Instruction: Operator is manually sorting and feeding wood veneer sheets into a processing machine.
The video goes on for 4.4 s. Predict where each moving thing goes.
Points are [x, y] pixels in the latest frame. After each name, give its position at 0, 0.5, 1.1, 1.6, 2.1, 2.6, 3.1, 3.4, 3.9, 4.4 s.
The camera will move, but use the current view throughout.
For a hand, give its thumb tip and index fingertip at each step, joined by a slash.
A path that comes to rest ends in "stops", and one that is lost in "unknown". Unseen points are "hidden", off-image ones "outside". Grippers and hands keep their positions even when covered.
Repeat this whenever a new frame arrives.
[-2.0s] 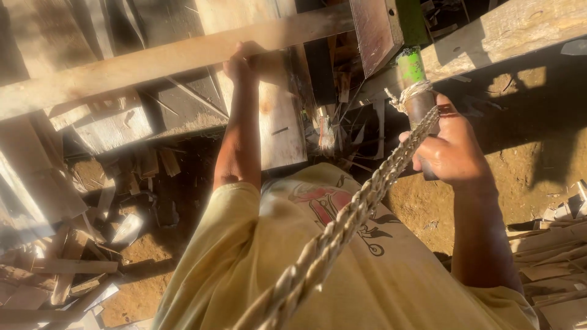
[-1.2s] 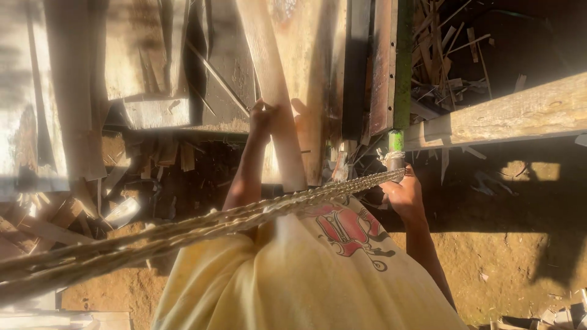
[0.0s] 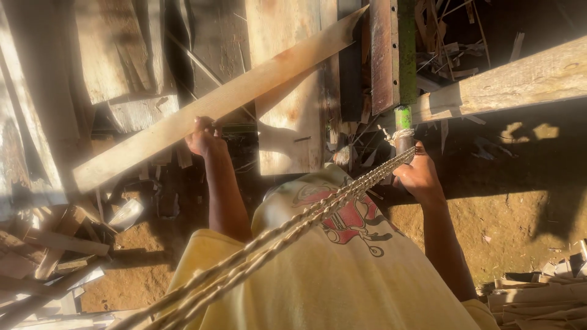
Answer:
narrow veneer strip: [220, 101] [187, 37] [205, 50] [166, 109] [146, 157] hidden hidden hidden hidden hidden
cutter blade lever with green handle: [394, 57] [409, 64] [394, 64] [248, 54] stops
wide veneer board with slit: [286, 41] [286, 41] [286, 41] [286, 41] [286, 41] [286, 41] [127, 77] [147, 79] [153, 65] [119, 58]
left hand: [197, 115]/[193, 119] [182, 45]/[167, 42] [191, 53]/[184, 54] [167, 108]/[163, 110] [109, 167]/[110, 162] [38, 201]/[18, 213] [176, 142]/[178, 143] [199, 147]/[203, 145] [204, 113]/[205, 96] [187, 107]/[186, 91]
right hand: [395, 165]/[400, 148] [392, 156]/[401, 149] [379, 156]/[383, 146] [383, 118]/[376, 114] [308, 145]/[307, 138] [168, 150]/[165, 111] [243, 132]/[247, 123] [244, 139]/[247, 124] [244, 136]/[244, 123] [230, 127]/[230, 115]

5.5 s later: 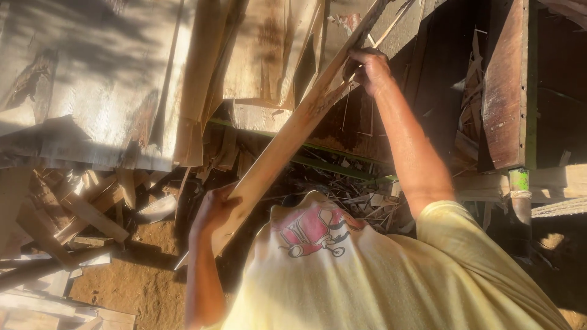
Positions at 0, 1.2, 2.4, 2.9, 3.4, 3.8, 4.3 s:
cutter blade lever with green handle: [512, 87] [512, 87] [512, 87] [532, 157] [491, 123] stops
wide veneer board with slit: [298, 128] [310, 135] [306, 63] [309, 86] [289, 109] [294, 119] [297, 144]
thin veneer edge sliver: [390, 27] [478, 28] hidden hidden hidden hidden hidden
left hand: [240, 200]/[240, 182] [226, 204]/[229, 188] [310, 87]/[307, 74] [332, 117]/[339, 125] [303, 147]/[305, 147] [306, 146]/[303, 143] [266, 139]/[263, 138]
right hand: [352, 50]/[353, 52] [480, 50]/[473, 57] [425, 223]/[425, 222] [503, 227]/[485, 209] [417, 203]/[405, 196] [378, 200]/[378, 189] [375, 183]/[366, 178]

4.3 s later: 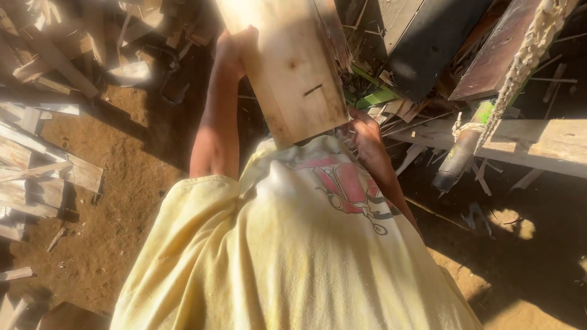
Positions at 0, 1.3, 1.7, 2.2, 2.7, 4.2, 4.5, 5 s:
wide veneer board with slit: [280, 41] [290, 22] [286, 31] [193, 5] outside hidden hidden hidden
left hand: [248, 26]/[247, 26] [268, 29]/[252, 28] [271, 35]/[262, 20] [151, 18]/[137, 2] outside [163, 8]/outside [138, 8]/outside outside
right hand: [355, 113]/[349, 107] [370, 110]/[371, 102] [346, 137]/[348, 127] [302, 103]/[298, 86] outside [245, 59]/[250, 53] [223, 54]/[228, 49] [188, 34]/[192, 27]

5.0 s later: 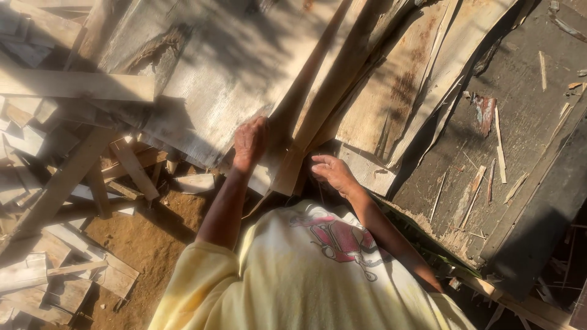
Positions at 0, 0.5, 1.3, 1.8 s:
large pale veneer sheet with bark patch: [243, 64] [249, 79] [264, 79] [304, 111]
left hand: [265, 122]/[265, 124] [225, 144]/[194, 144] [218, 172]/[212, 173] [271, 219]/[278, 221]
right hand: [313, 167]/[312, 158] [287, 133]/[294, 120] [291, 111]/[299, 114] [356, 123]/[362, 126]

